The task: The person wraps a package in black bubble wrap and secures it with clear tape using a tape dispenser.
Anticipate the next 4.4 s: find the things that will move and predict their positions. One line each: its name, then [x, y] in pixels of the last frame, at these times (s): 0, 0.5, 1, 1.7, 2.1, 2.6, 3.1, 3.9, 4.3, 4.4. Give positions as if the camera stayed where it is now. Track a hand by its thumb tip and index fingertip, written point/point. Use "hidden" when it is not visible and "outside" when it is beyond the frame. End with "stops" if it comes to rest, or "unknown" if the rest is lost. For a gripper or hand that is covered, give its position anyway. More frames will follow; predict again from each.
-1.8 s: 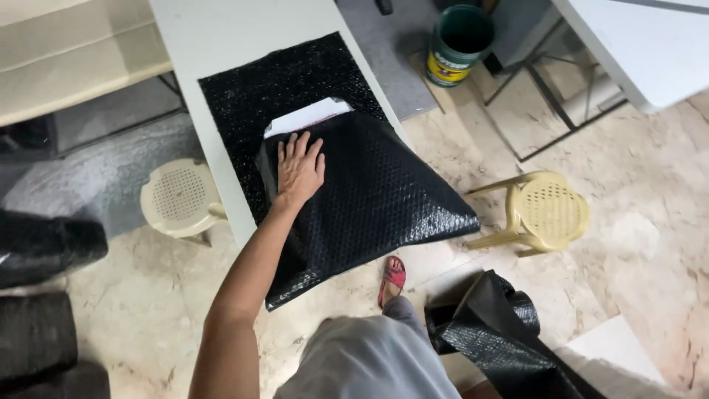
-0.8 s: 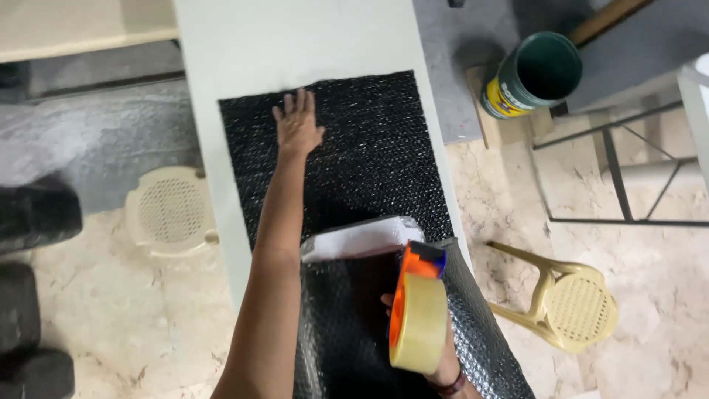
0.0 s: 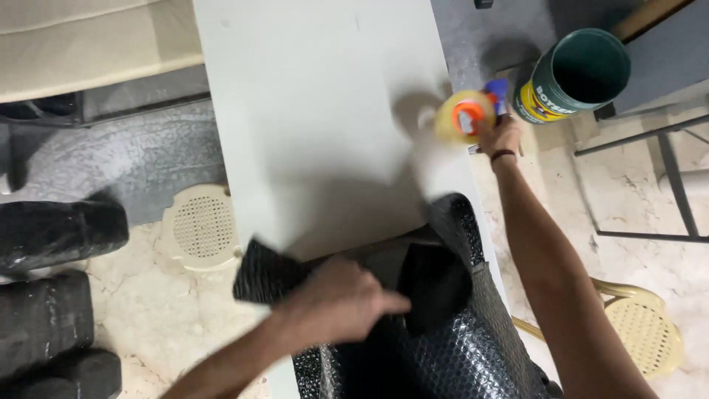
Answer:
black bubble wrap around a white box: [399, 316] [414, 385] [399, 364] [400, 395] [402, 388] [386, 389] [390, 369] [369, 364] [374, 366] [385, 367]
blue and orange tape dispenser with clear tape roll: [470, 114] [422, 144] stops
left hand: [366, 297]/[397, 292] [390, 331]/[400, 323] [349, 322]/[361, 297] [332, 360]/[335, 346] [333, 353]/[335, 342] outside [406, 358]/[391, 328] [222, 321]/[262, 324] [272, 337]/[257, 317] [277, 329]/[240, 308]
right hand: [470, 116]/[484, 124] [424, 319]/[395, 257] [475, 291]/[481, 295] [514, 304]/[529, 307] [462, 341]/[453, 303] [380, 328]/[371, 313] [387, 336]/[377, 320] [390, 340]/[373, 327] stops

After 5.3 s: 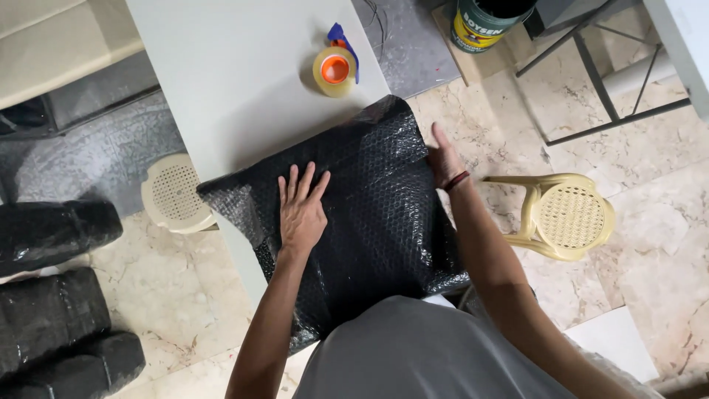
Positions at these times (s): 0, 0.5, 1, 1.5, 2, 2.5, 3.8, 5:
black bubble wrap around a white box: [349, 216] [349, 222] [338, 225] [332, 225] [335, 227] [335, 224] [320, 230] [344, 218]
left hand: [316, 194]/[328, 172] [317, 195]/[329, 172] [336, 210]/[326, 173] [262, 240]/[267, 236] [253, 219]/[269, 216] [218, 222]/[232, 211] [216, 226]/[199, 219] [324, 216]/[332, 190]
right hand: [438, 121]/[413, 147] [412, 130]/[422, 140] [379, 155]/[380, 123] [322, 197]/[303, 183] [331, 195]/[314, 181] [330, 194]/[315, 180] [331, 198]/[307, 184] [416, 165]/[422, 125]

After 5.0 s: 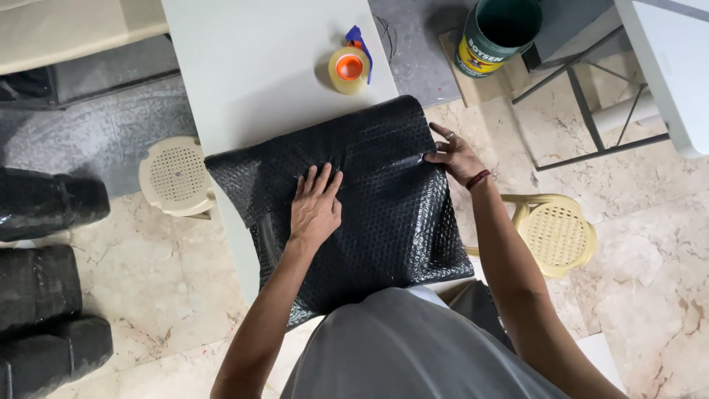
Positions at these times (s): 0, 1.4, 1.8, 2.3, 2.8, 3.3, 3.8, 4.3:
black bubble wrap around a white box: [349, 205] [329, 213] [319, 211] [332, 215] [338, 221] [338, 219] stops
left hand: [331, 198]/[342, 174] [333, 179]/[335, 179] [333, 180]/[334, 182] [335, 186]/[340, 181] [345, 189]/[343, 190] [339, 189]/[339, 192] [348, 225]/[340, 201] [333, 204]/[323, 196]
right hand: [422, 161]/[430, 127] [334, 209]/[343, 190] [330, 208]/[338, 190] [339, 204]/[346, 197] [357, 185]/[349, 168] [343, 182]/[331, 168] stops

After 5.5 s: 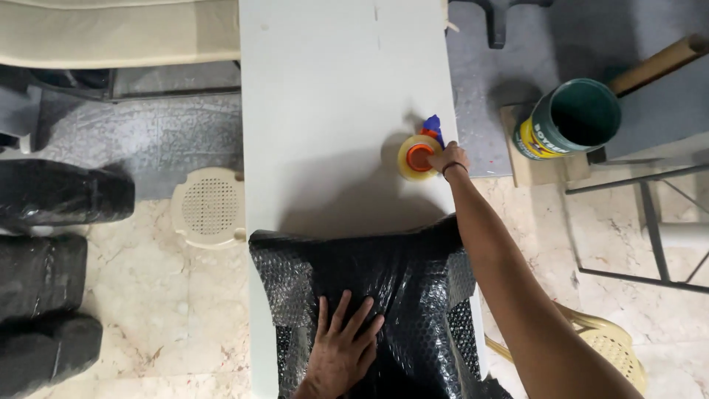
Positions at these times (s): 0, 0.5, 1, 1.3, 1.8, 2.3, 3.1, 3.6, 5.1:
black bubble wrap around a white box: [371, 321] [365, 357] [346, 356] [348, 355] [349, 343] [347, 340] [347, 346] [343, 380] [343, 354]
blue and orange tape dispenser with clear tape roll: [421, 154] [456, 216] [388, 363] [378, 367] outside outside outside outside outside
left hand: [376, 339]/[384, 319] [370, 347]/[379, 328] [361, 362]/[367, 332] [363, 359]/[368, 333] [369, 354]/[371, 328] [372, 354]/[385, 331] [371, 356]/[388, 330] outside [316, 320]/[339, 305]
right hand: [425, 158]/[450, 148] [465, 217]/[444, 205] [379, 340]/[394, 301] [366, 351]/[382, 320] outside/[400, 392] outside outside outside outside/[338, 380]

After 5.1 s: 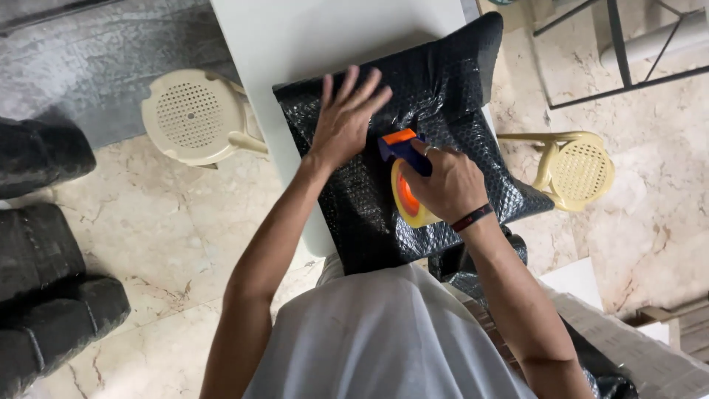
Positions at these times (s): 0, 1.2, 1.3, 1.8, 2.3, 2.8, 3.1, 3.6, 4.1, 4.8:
black bubble wrap around a white box: [399, 150] [392, 153] [391, 153] [385, 152] [410, 158] [465, 161] [465, 161] [434, 160] [419, 156] [416, 156]
blue and orange tape dispenser with clear tape roll: [412, 181] [417, 208] [416, 214] [462, 193] [513, 219] [564, 230] [556, 200] [518, 160] [509, 162] [542, 121]
left hand: [369, 122]/[390, 96] [402, 148]/[401, 125] [401, 148]/[401, 126] [399, 154]/[401, 128] [447, 177]/[446, 169] [487, 184]/[491, 186] [498, 149]/[499, 145] [478, 93]/[474, 88] [459, 153]/[486, 117] [466, 150]/[485, 118]
right hand: [407, 167]/[411, 149] [409, 201]/[420, 171] [409, 205]/[421, 175] [426, 177]/[446, 183] [515, 225]/[515, 186] [561, 256]/[565, 217] [548, 231]/[558, 187] [511, 172]/[519, 143] [501, 162]/[506, 138] [508, 107]/[520, 109]

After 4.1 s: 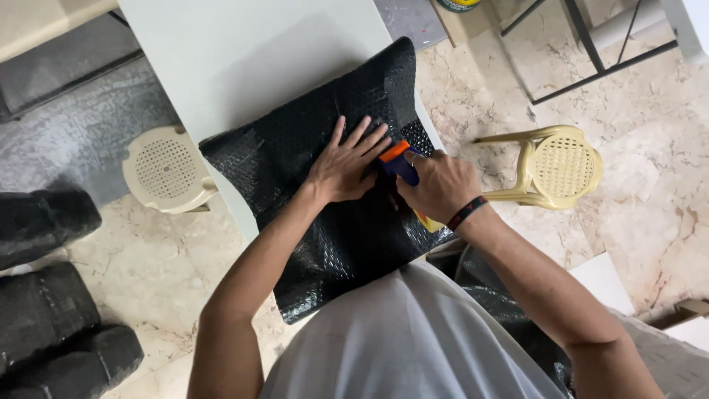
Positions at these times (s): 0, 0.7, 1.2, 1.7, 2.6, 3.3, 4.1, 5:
black bubble wrap around a white box: [338, 183] [339, 182] [350, 187] [352, 179] [352, 179] [350, 178] stops
blue and orange tape dispenser with clear tape roll: [410, 181] [426, 138] [513, 179] [514, 155] [408, 142] [368, 149] [419, 121] [486, 80]
left hand: [374, 175]/[391, 137] [378, 171]/[389, 139] [385, 175]/[394, 138] [433, 169]/[437, 160] [292, 181]/[289, 172] [284, 183]/[266, 179] [339, 150]/[309, 130] [396, 121]/[360, 98]
right hand: [398, 183]/[406, 157] [386, 131]/[408, 129] [483, 177]/[504, 173] [527, 183]/[512, 134] [429, 155]/[401, 139] [384, 162]/[368, 146] [440, 135]/[404, 117] [459, 101]/[462, 90]

